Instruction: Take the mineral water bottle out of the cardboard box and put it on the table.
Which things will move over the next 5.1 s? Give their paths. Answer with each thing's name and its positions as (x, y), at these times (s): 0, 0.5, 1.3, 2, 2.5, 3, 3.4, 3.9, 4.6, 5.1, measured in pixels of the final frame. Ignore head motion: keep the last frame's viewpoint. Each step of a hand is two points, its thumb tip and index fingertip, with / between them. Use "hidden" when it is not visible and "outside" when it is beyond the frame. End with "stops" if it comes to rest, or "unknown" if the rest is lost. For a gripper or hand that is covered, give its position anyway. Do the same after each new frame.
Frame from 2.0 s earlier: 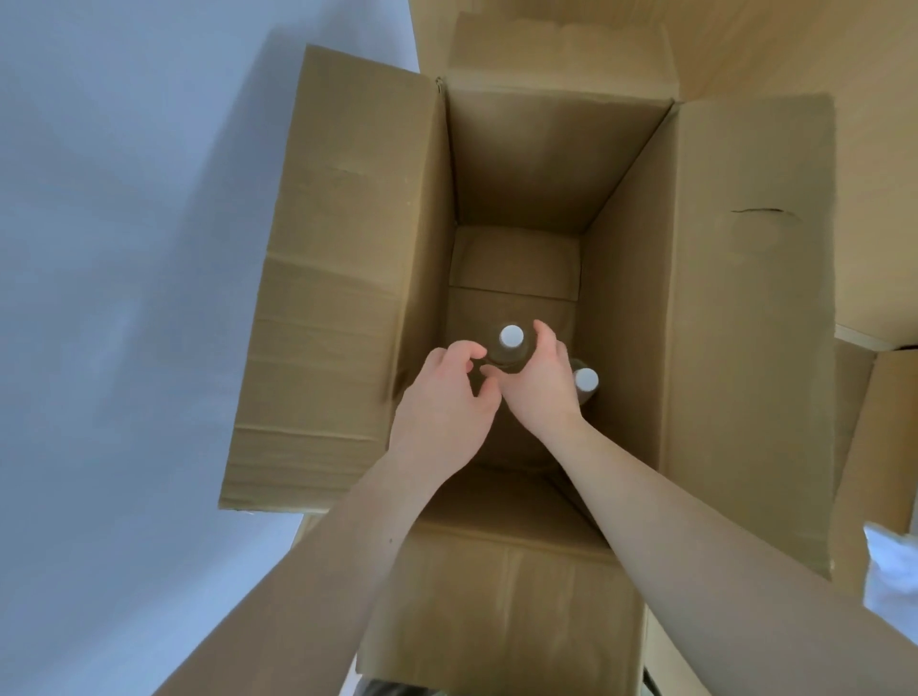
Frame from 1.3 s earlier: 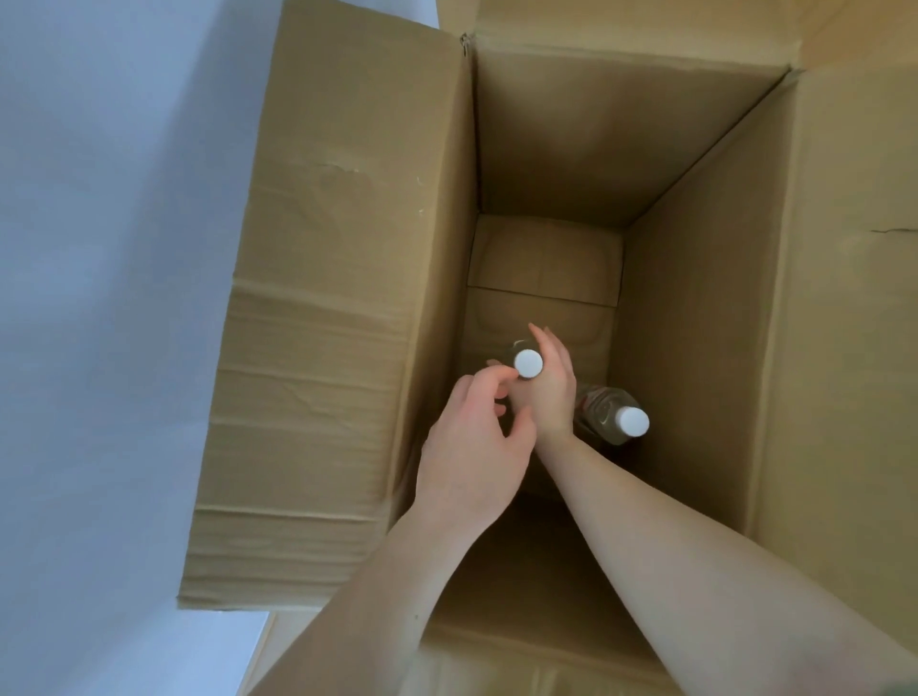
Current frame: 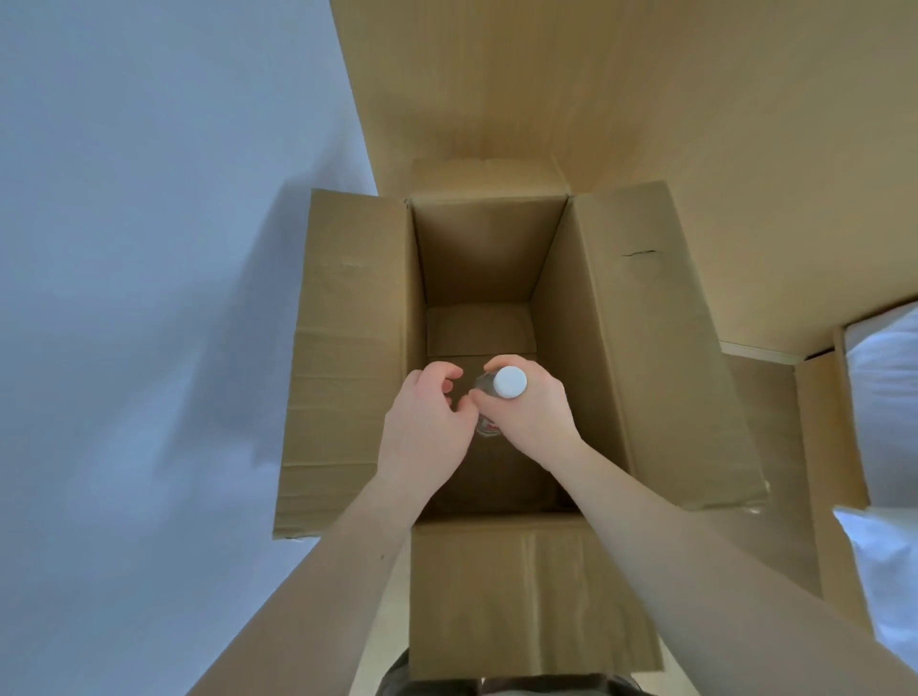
clear water bottle with white cap and red label: (496, 402) (571, 449) outside outside outside hidden hidden hidden hidden hidden
left hand: (465, 394)/(458, 367) (502, 428)/(505, 399) outside outside outside unknown
right hand: (474, 392)/(486, 370) (548, 414)/(570, 403) outside outside unknown

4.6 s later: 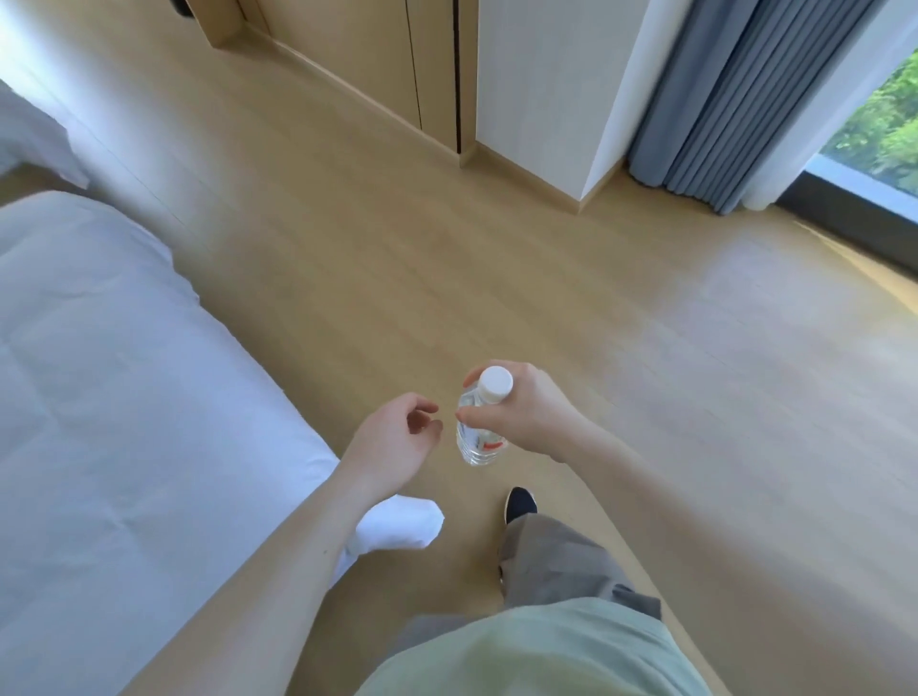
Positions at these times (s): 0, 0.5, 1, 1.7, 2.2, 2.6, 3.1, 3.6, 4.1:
clear water bottle with white cap and red label: (483, 420) (495, 269) (390, 131) (315, 31) outside outside outside outside outside
left hand: (437, 419)/(440, 407) (450, 274)/(451, 268) (361, 149)/(364, 146) (293, 54)/(295, 59) outside/(263, 4) outside outside outside outside
right hand: (460, 412)/(468, 395) (477, 261)/(484, 256) (373, 129)/(375, 121) (299, 29)/(300, 24) outside outside outside outside outside

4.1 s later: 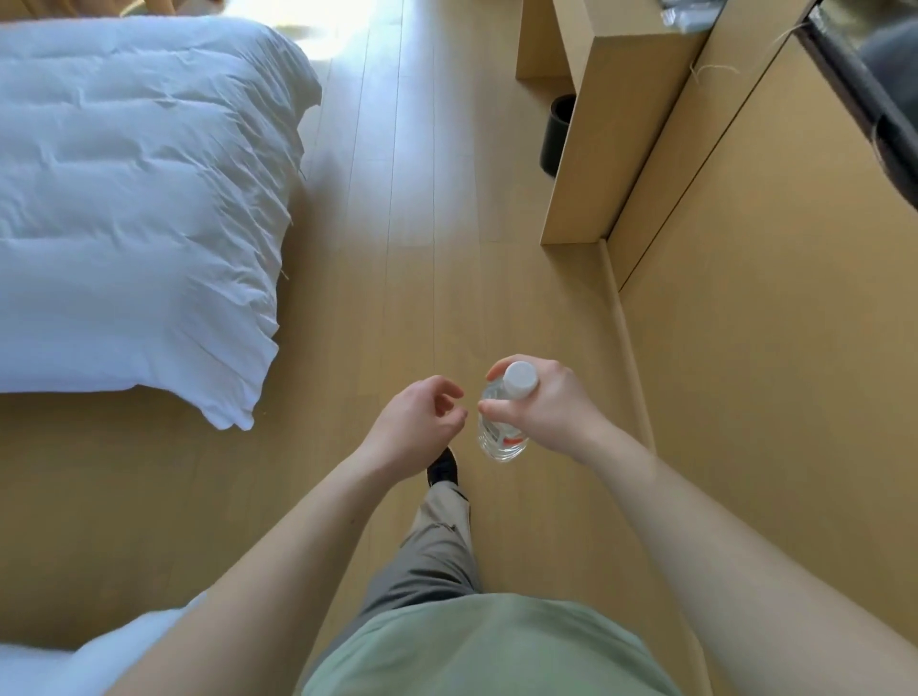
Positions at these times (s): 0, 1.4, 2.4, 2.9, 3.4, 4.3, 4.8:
clear water bottle with white cap and red label: (506, 415) (520, 24) outside outside outside outside outside
left hand: (463, 405)/(462, 395) (491, 62)/(491, 65) outside outside outside outside outside
right hand: (480, 403)/(489, 384) (502, 28)/(509, 31) outside outside outside outside outside

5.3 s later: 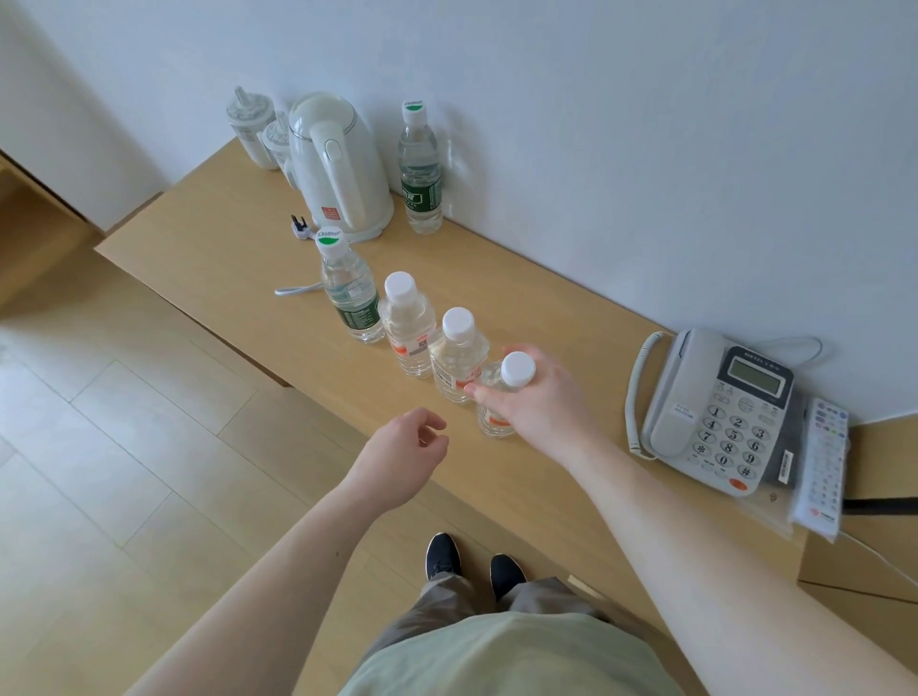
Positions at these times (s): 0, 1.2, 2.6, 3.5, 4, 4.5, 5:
clear water bottle with white cap and red label: (502, 397) (532, 431) hidden hidden hidden hidden hidden
left hand: (442, 431)/(443, 423) (655, 617)/(653, 600) outside unknown
right hand: (467, 384)/(503, 351) (755, 674)/(811, 628) outside unknown

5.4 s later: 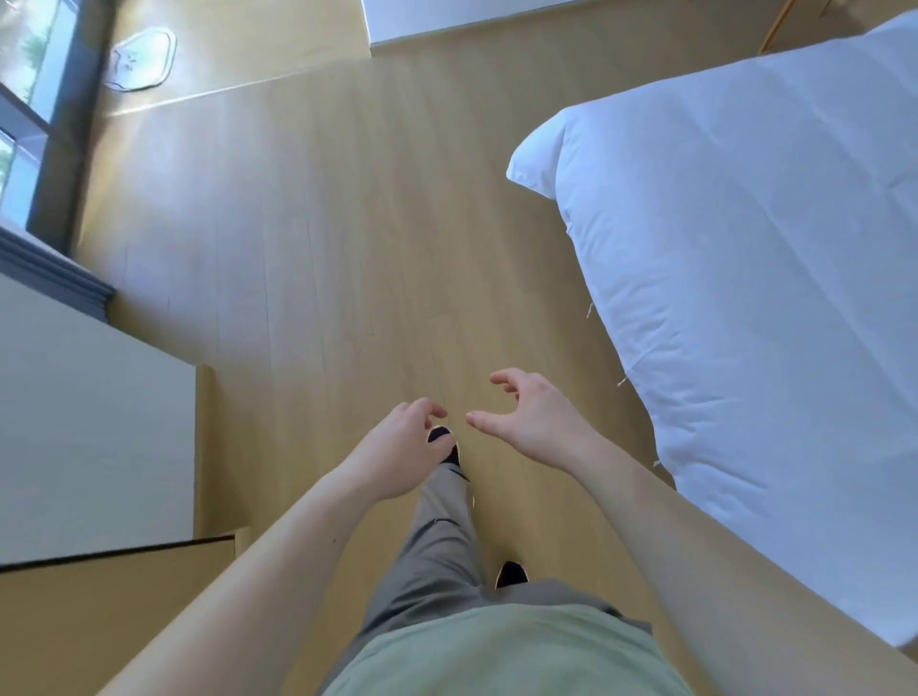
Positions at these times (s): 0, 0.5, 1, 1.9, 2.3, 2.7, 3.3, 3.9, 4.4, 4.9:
left hand: (453, 429)/(444, 408) (434, 221)/(431, 214) (448, 118)/(445, 118) outside outside outside outside outside outside outside
right hand: (466, 413)/(489, 374) (449, 198)/(477, 188) (458, 90)/(481, 92) outside outside outside outside outside outside outside

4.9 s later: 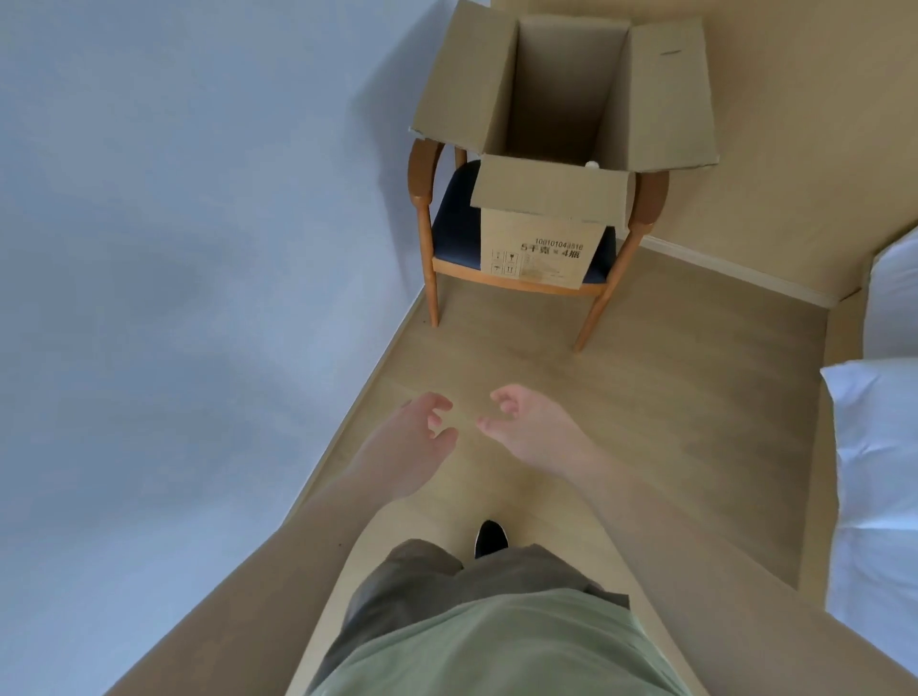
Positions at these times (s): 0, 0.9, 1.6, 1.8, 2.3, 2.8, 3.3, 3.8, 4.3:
clear water bottle with white cap: (591, 166) (591, 166) (591, 166) (591, 166) (591, 166) (591, 166) (585, 184) (577, 167) (562, 129)
left hand: (451, 423)/(452, 401) (469, 149)/(473, 142) (541, 107)/(541, 100) (565, 113)/(559, 105) (577, 155)/(572, 141) (580, 192)/(581, 174) (583, 205)/(584, 189) (579, 191)/(577, 174) (569, 159)/(563, 138)
right hand: (478, 414)/(492, 389) (491, 142)/(504, 139) (566, 115)/(576, 119) (583, 116)/(591, 121) (585, 118)/(592, 118) (572, 124)/(578, 124) (567, 132)/(574, 132) (569, 126)/(576, 125) (570, 109)/(579, 108)

